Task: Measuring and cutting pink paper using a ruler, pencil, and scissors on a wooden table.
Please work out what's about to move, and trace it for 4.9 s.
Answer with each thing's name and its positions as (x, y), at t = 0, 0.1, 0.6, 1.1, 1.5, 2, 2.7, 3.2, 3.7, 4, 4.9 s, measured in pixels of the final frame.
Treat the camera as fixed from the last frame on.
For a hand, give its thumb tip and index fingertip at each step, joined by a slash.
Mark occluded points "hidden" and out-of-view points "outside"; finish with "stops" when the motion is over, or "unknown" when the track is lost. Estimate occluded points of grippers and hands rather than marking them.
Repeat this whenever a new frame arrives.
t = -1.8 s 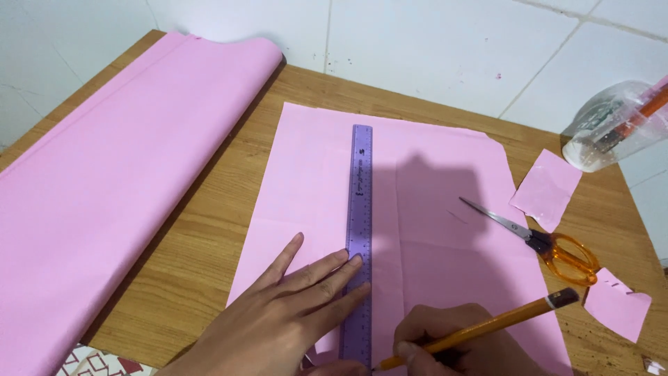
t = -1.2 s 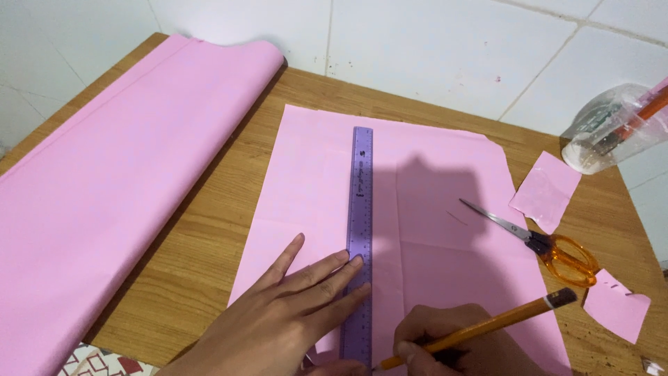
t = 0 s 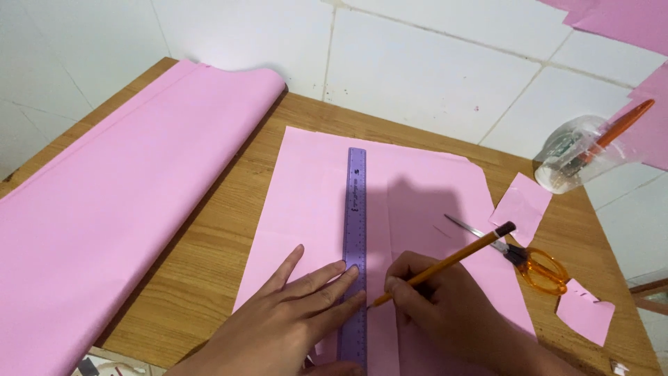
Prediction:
purple plastic ruler: (355, 254) (355, 254) (354, 250) (354, 249) (354, 248) (342, 248) (310, 274) (286, 259) (283, 252) (296, 241) (303, 222)
orange pencil: (441, 265) (442, 257) (430, 205) (418, 156) (413, 139) (424, 303) (430, 295) (357, 358) (659, 227) (622, 262) (649, 245)
long pink paper strip: (373, 269) (373, 269) (373, 269) (373, 269) (373, 269) (373, 269) (360, 265) (352, 277) (495, 157) (467, 153) (549, 159)
left hand: (355, 368)/(363, 295) (356, 370)/(366, 294) (351, 364)/(362, 298) (328, 342)/(361, 299) (337, 342)/(362, 296) (344, 360)/(353, 287) outside/(323, 318) outside/(292, 312) (261, 348)/(304, 346) (270, 351)/(283, 328) (252, 308)/(272, 320)
right hand: (391, 284)/(391, 297) (391, 273)/(393, 286) (390, 223)/(389, 238) (386, 172)/(386, 193) (387, 161)/(384, 178) (385, 250)/(369, 248) (393, 307)/(388, 242) (350, 373)/(344, 350) (658, 183)/(659, 170) (590, 191)/(569, 197) (600, 194)/(613, 190)

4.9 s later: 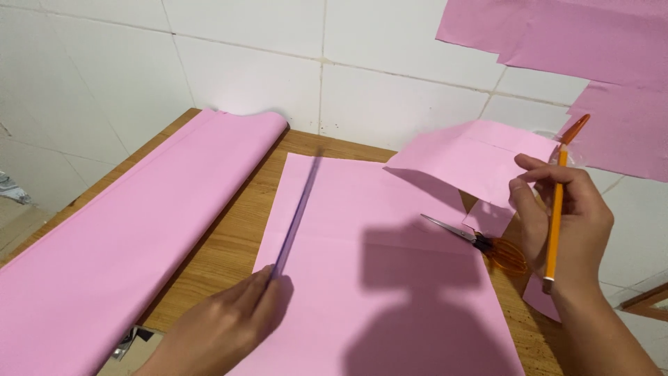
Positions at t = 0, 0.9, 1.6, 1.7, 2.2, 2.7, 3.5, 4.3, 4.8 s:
purple plastic ruler: (295, 221) (264, 188) (356, 220) (357, 223) (371, 236) stops
orange pencil: (555, 219) (464, 260) (447, 292) (447, 294) (437, 298) (472, 272) (462, 259) (466, 288) (464, 288)
long pink paper strip: (470, 160) (340, 246) (311, 260) (310, 261) (312, 262) (305, 265) stops
left hand: (256, 289)/(272, 297) (223, 224)/(225, 200) (336, 292)/(353, 266) (336, 295)/(355, 273) (375, 322)/(368, 300) (370, 314)/(382, 267) stops
right hand: (517, 184)/(525, 180) (418, 266)/(422, 246) (396, 294)/(420, 268) (396, 294)/(420, 271) (398, 308)/(411, 279) (432, 233)/(409, 251) (398, 273)/(387, 281) (402, 309)/(397, 315) (401, 311)/(395, 313)

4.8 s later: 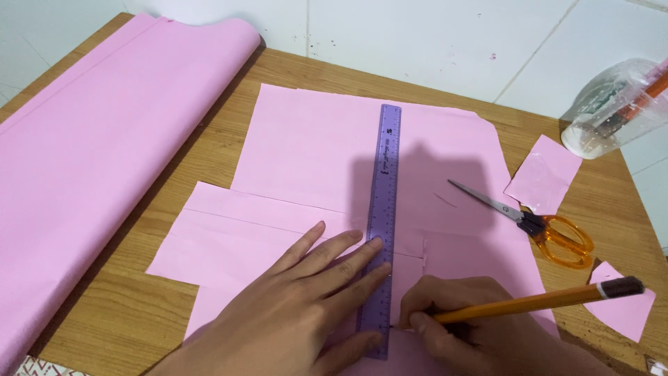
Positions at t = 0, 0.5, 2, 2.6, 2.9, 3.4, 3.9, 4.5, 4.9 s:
purple plastic ruler: (382, 220) (382, 221) (381, 220) (379, 222) (379, 222) (370, 214) (349, 184) (319, 126) (308, 131)
orange pencil: (518, 305) (517, 305) (508, 274) (505, 243) (504, 242) (543, 250) (374, 131) stops
orange-handled scissors: (529, 222) (529, 222) (529, 222) (529, 222) (529, 222) (529, 222) (529, 222) (526, 218) (513, 202)
left hand: (379, 341)/(389, 269) (379, 343)/(389, 270) (381, 342)/(388, 271) (380, 344)/(389, 268) (381, 349)/(389, 269) (371, 330)/(381, 253) (345, 284)/(350, 252) (284, 168)/(272, 154) (372, 300)/(361, 209)
right hand: (418, 325)/(409, 326) (416, 324)/(406, 328) (418, 297)/(411, 305) (421, 251)/(410, 262) (418, 245)/(409, 255) (442, 223)/(429, 221) (452, 158)/(460, 160) (591, 262)/(582, 273) (570, 240)/(577, 252)

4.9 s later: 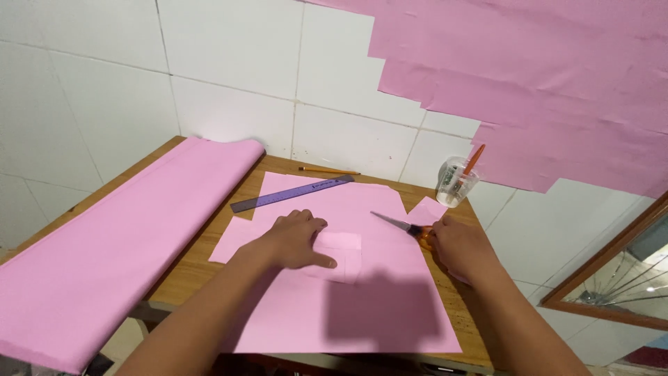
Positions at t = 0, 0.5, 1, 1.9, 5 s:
long pink paper strip: (290, 252) (292, 246) (247, 333) (238, 331) outside
orange-handled scissors: (414, 230) (436, 230) (425, 287) (390, 330) outside
left hand: (334, 266)/(326, 228) (331, 224)/(333, 228) (312, 287)/(288, 305) outside outside
right hand: (434, 236)/(442, 245) (441, 266)/(423, 265) (410, 341)/(395, 337) (329, 375)/outside outside

